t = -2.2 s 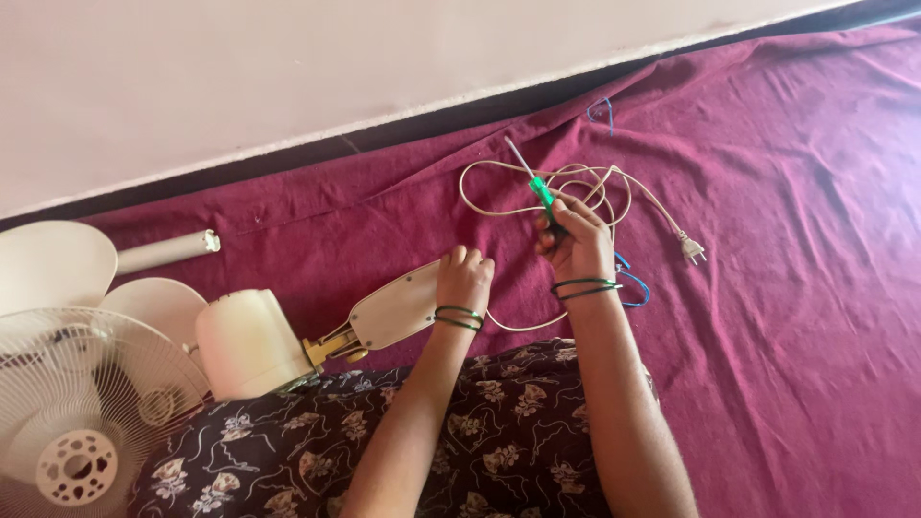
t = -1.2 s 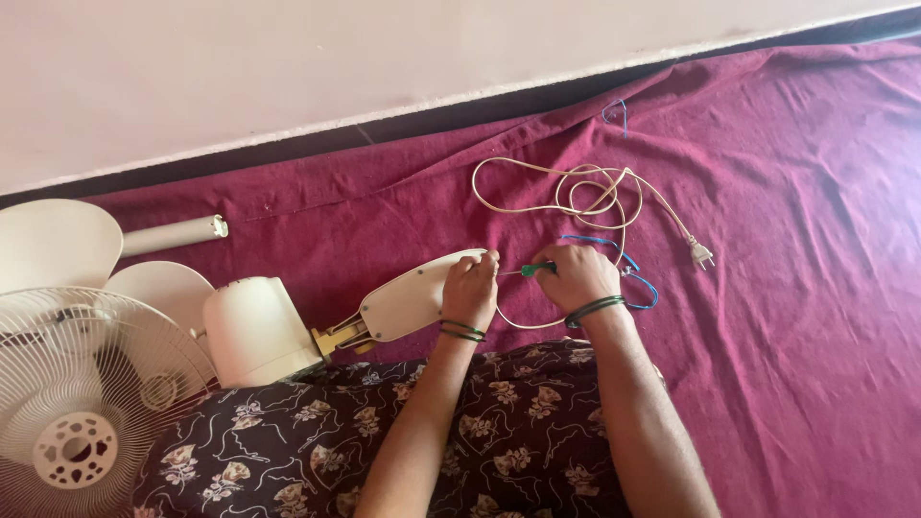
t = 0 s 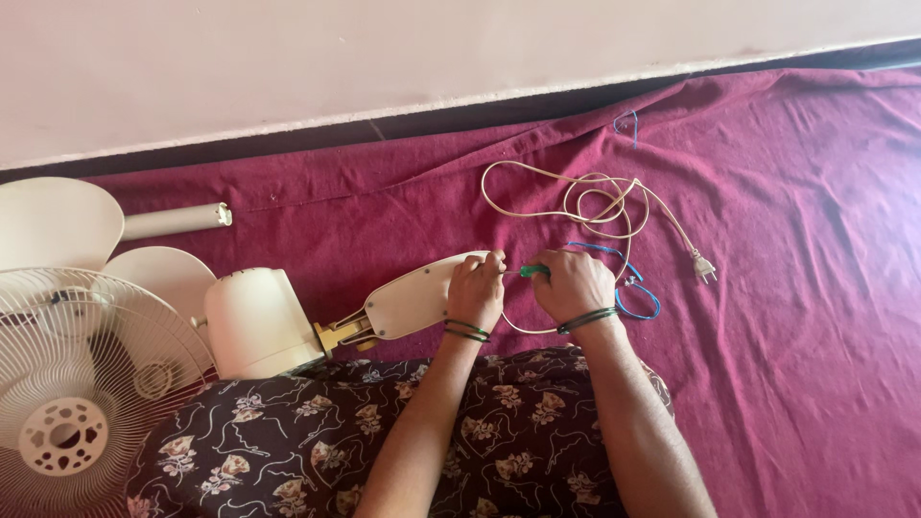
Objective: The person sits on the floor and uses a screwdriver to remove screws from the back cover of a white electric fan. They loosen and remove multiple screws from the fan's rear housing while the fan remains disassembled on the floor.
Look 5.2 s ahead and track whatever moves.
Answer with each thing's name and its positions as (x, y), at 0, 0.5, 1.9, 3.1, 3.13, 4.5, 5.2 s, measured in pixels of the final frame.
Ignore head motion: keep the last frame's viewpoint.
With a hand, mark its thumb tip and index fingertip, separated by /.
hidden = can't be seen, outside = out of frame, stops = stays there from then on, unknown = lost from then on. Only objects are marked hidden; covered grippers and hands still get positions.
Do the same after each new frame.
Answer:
right hand: (538, 273)/(531, 265) (538, 271)/(534, 264) (518, 270)/(534, 276) (522, 264)/(540, 261) (521, 262)/(539, 260) (517, 262)/(539, 268) (536, 287)/(518, 259)

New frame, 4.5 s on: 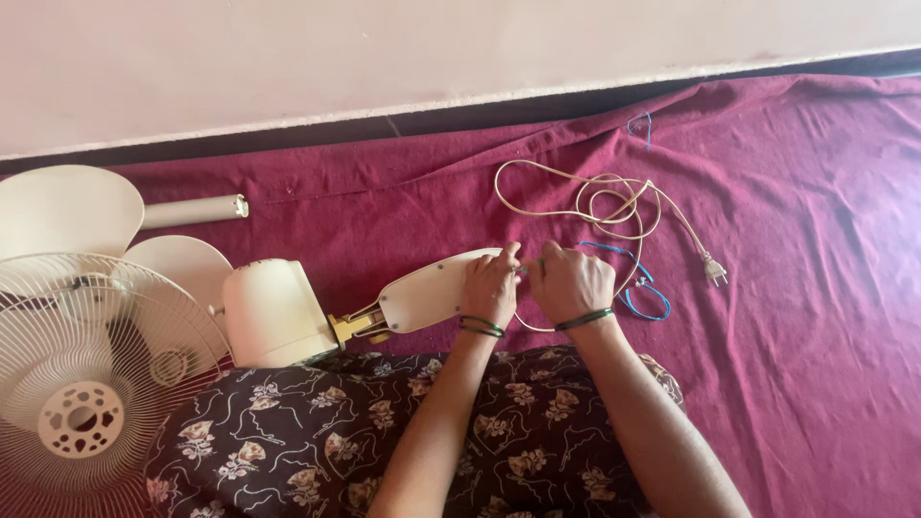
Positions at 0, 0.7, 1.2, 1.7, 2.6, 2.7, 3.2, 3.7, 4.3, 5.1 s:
right hand: (528, 258)/(550, 264) (548, 282)/(532, 254) (543, 283)/(536, 267) (539, 298)/(536, 272) (553, 294)/(538, 273) (551, 295)/(540, 273) (539, 284)/(535, 270) (531, 268)/(547, 275) (547, 291)/(553, 282) (542, 268)/(550, 272)

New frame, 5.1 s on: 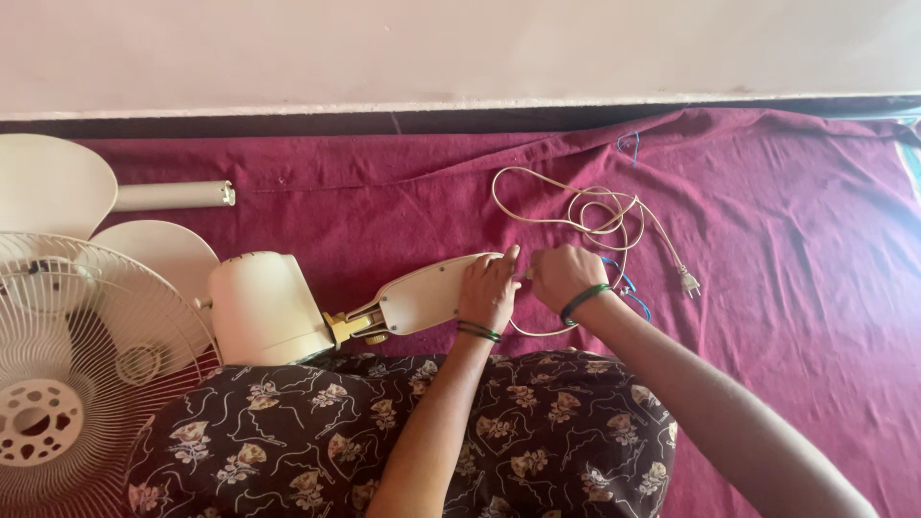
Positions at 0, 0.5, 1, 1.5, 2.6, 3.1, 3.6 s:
green-handled screwdriver: (530, 276) (530, 278) (535, 275) (528, 281) (533, 279) (529, 277) (552, 291)
left hand: (518, 280)/(514, 245) (510, 271)/(514, 248) (518, 280)/(514, 245) (512, 273)/(516, 249) (509, 302)/(474, 249) stops
right hand: (539, 269)/(545, 273) (549, 293)/(532, 272) (543, 271)/(544, 273) (543, 301)/(533, 285) (543, 297)/(536, 279) (538, 279)/(536, 278) (544, 289)/(539, 283)

